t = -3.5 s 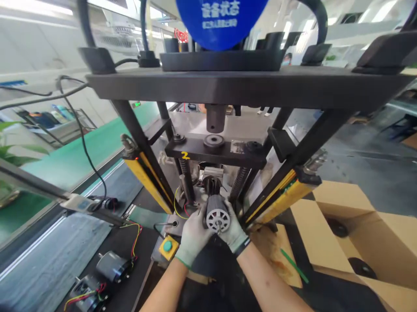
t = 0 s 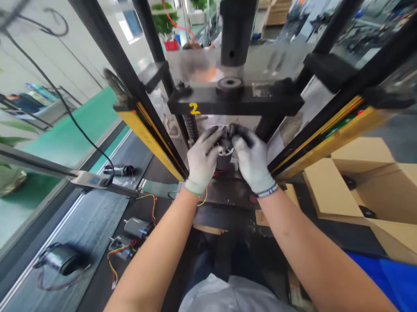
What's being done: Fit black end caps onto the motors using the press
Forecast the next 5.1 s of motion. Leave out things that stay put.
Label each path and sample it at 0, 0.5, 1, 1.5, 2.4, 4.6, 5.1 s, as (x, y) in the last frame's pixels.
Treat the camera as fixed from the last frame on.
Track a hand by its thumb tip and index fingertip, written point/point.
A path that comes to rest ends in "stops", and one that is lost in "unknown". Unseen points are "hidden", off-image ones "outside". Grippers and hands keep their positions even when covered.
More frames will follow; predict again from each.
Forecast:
grey cylindrical motor with wires: (123, 249) (123, 249) (123, 249) (123, 249) (123, 249) (107, 281) outside
left hand: (221, 145)/(223, 133) (215, 141)/(218, 130) (212, 136)/(220, 130) (212, 135)/(221, 127) (210, 134)/(221, 127) (102, 266)/(113, 262) (153, 292)/(164, 276)

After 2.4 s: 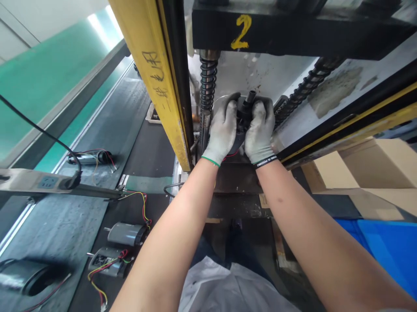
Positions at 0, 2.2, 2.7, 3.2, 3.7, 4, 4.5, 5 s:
grey cylindrical motor with wires: (108, 263) outside outside (288, 281) (286, 266) (280, 262) (281, 252) (290, 248)
black round end cap: (246, 111) hidden hidden hidden hidden hidden (246, 119) (246, 119)
thin green applicator stick: hidden hidden (299, 195) (299, 195) (297, 188) (295, 194) (308, 200) (282, 216)
left hand: (234, 101)/(243, 94) (81, 297)/(97, 286) outside/(185, 297) (269, 253)/(257, 245) (261, 255)/(250, 249) (258, 251)/(249, 248) (268, 245)/(258, 241) (285, 239)/(271, 229)

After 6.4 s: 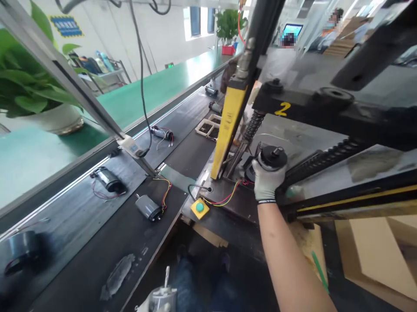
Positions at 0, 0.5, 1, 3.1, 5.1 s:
grey cylindrical motor with wires: (262, 170) (183, 227) (101, 286) hidden hidden
grey cylindrical motor with wires: hidden outside outside (261, 163) hidden
black round end cap: (273, 157) (173, 217) (77, 275) hidden hidden

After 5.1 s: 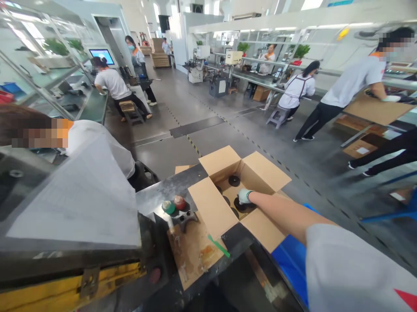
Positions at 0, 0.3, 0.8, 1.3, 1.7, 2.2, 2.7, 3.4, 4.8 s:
black round end cap: (241, 204) (238, 204) outside (6, 278) (26, 275) (22, 280) (30, 273) (37, 271) hidden
left hand: (131, 272)/(129, 250) outside/(121, 276) unknown
right hand: (231, 197)/(235, 195) (239, 215)/(239, 205) unknown

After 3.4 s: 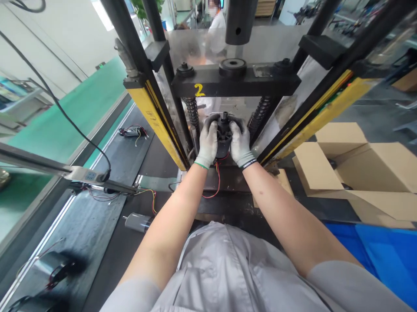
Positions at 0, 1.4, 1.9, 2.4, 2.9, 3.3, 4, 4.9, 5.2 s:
grey cylindrical motor with wires: hidden (34, 285) (69, 274) (97, 265) (192, 273) (257, 263) (233, 260) (239, 255) (246, 248)
thin green applicator stick: (291, 199) (291, 199) (291, 199) (291, 199) (291, 199) (291, 199) (288, 194) (292, 197) (299, 199)
left hand: (215, 120)/(220, 116) (88, 291)/(89, 288) unknown
right hand: (232, 121)/(228, 118) (197, 228)/(186, 218) unknown

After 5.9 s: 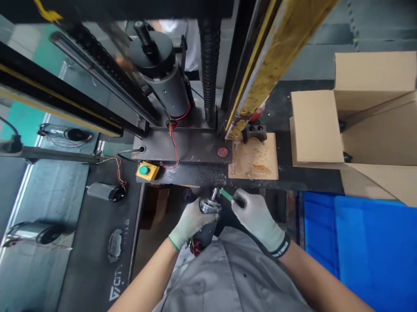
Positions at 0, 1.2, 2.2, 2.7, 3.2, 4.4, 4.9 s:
grey cylindrical motor with wires: (169, 88) hidden (58, 285) outside hidden hidden hidden
grey cylindrical motor with wires: (206, 224) (129, 282) outside (26, 303) (141, 160) (148, 72) (148, 72)
black round end cap: (151, 52) hidden (57, 272) hidden hidden hidden hidden
black round end cap: (341, 127) (341, 127) (341, 127) (341, 127) (341, 127) (341, 127) (351, 111)
left hand: (219, 216)/(215, 206) (147, 260)/(148, 245) outside (54, 300)/(36, 271) (159, 176)/(144, 141) unknown

